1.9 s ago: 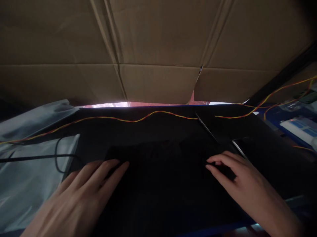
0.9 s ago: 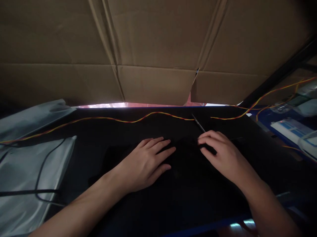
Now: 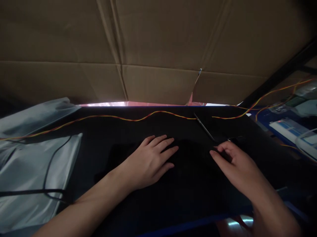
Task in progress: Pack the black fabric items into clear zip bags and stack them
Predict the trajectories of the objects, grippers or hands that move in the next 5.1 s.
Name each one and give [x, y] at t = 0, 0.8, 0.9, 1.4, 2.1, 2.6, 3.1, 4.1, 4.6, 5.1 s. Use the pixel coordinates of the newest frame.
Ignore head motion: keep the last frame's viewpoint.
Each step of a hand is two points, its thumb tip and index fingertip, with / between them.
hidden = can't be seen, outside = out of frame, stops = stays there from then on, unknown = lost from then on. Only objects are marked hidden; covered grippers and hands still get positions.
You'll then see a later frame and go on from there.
black fabric garment: [171, 168] [160, 165] [160, 166] [160, 167] [165, 164] [150, 173] [156, 170] [165, 170] stops
clear zip bag with barcode label: [39, 178] [39, 178] [39, 178] [39, 178] [39, 178] [39, 178] [39, 178] [39, 178] [83, 166] [142, 152]
left hand: [172, 164]/[179, 149] [148, 151]/[158, 153] [146, 146]/[156, 149] [158, 145]/[156, 150] [151, 138]/[144, 143] [143, 141]/[142, 147] [155, 146]/[155, 141] unknown
right hand: [210, 150]/[215, 155] [179, 148]/[168, 146] [185, 151]/[176, 143] [181, 160]/[171, 145] [197, 148]/[200, 147] [158, 153]/[153, 153] [163, 174]/[153, 159] [179, 120]/[172, 122] [177, 125]/[169, 128] [156, 156]/[148, 155]

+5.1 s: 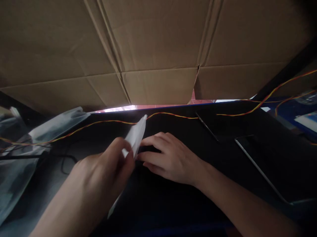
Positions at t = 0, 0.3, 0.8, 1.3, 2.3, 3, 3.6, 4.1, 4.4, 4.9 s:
black fabric garment: [158, 179] [158, 179] [158, 179] [157, 158] [162, 146] [159, 155] [163, 149] [158, 156] [155, 159] [148, 163]
clear zip bag with barcode label: [130, 155] [134, 161] [132, 157] [114, 160] [121, 166] [127, 160] [132, 159] [137, 163] [140, 161] [138, 165]
left hand: [127, 158]/[127, 159] [141, 141]/[145, 139] [125, 139]/[124, 153] [117, 141]/[111, 152] [137, 152]/[131, 162] [139, 151]/[138, 160] [149, 157]/[147, 164] [157, 162]/[155, 164] [162, 163]/[161, 161] [146, 176]/[150, 132]
right hand: [145, 158]/[138, 158] [149, 149]/[142, 146] [154, 150]/[148, 155] [153, 159]/[153, 148] [167, 139]/[163, 126] [150, 148]/[155, 133] [151, 148]/[154, 128] unknown

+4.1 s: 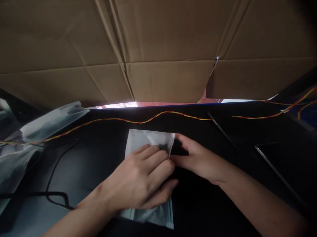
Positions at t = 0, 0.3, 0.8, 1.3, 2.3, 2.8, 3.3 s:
black fabric garment: [169, 164] [165, 168] [157, 172] [153, 171] [148, 176] [147, 182] [147, 181]
clear zip bag with barcode label: [148, 176] [150, 174] [146, 175] [143, 172] [140, 177] [141, 178] [143, 182]
left hand: [174, 177]/[170, 178] [179, 179]/[177, 175] [156, 189]/[160, 134] [160, 194]/[160, 130] [153, 199]/[164, 136] [164, 177]/[167, 132] [159, 150]/[156, 130]

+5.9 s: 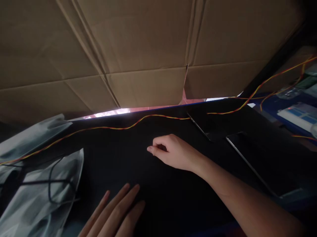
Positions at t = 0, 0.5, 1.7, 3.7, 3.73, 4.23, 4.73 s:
black fabric garment: [47, 191] [47, 191] [47, 191] [110, 191] [119, 188] [132, 169] [132, 165]
clear zip bag with barcode label: [45, 194] [45, 194] [45, 194] [105, 197] [114, 196] [129, 165] [129, 162]
right hand: [149, 149]/[160, 157] [148, 153]/[163, 160] [151, 150]/[152, 131] [151, 154]/[154, 131] [151, 154]/[154, 131] [155, 146]/[150, 129] [135, 189]/[137, 186]

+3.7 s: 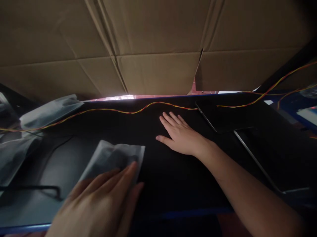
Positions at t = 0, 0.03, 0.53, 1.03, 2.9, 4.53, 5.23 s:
black fabric garment: [116, 163] [124, 161] [136, 148] [136, 144] [146, 149] [179, 132] [159, 139]
clear zip bag with barcode label: [111, 168] [119, 168] [133, 145] [132, 139] [140, 145] [67, 133] [67, 133]
left hand: [138, 190]/[142, 164] [138, 190]/[142, 164] [152, 135]/[157, 123] [146, 128]/[154, 120] [143, 153]/[147, 158] [99, 151]/[100, 126] [136, 167]/[147, 150]
right hand: [155, 138]/[160, 117] [156, 138]/[160, 117] [160, 130]/[156, 113] [139, 164]/[141, 162] [172, 123]/[168, 122] [194, 125]/[185, 115] [161, 136]/[166, 141]

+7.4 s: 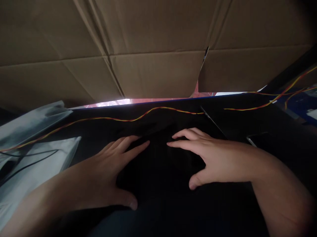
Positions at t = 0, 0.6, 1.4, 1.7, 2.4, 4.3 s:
black fabric garment: [158, 165] [161, 167] [159, 181] [159, 181] [155, 174] [165, 160]
left hand: [129, 200]/[149, 143] [138, 172]/[143, 151] [132, 215]/[148, 148] [152, 210]/[154, 139] [136, 140]/[140, 127] [138, 168]/[150, 154]
right hand: [189, 189]/[167, 145] [194, 186]/[182, 173] [189, 214]/[159, 148] [160, 206]/[150, 137] [173, 132]/[163, 122] unknown

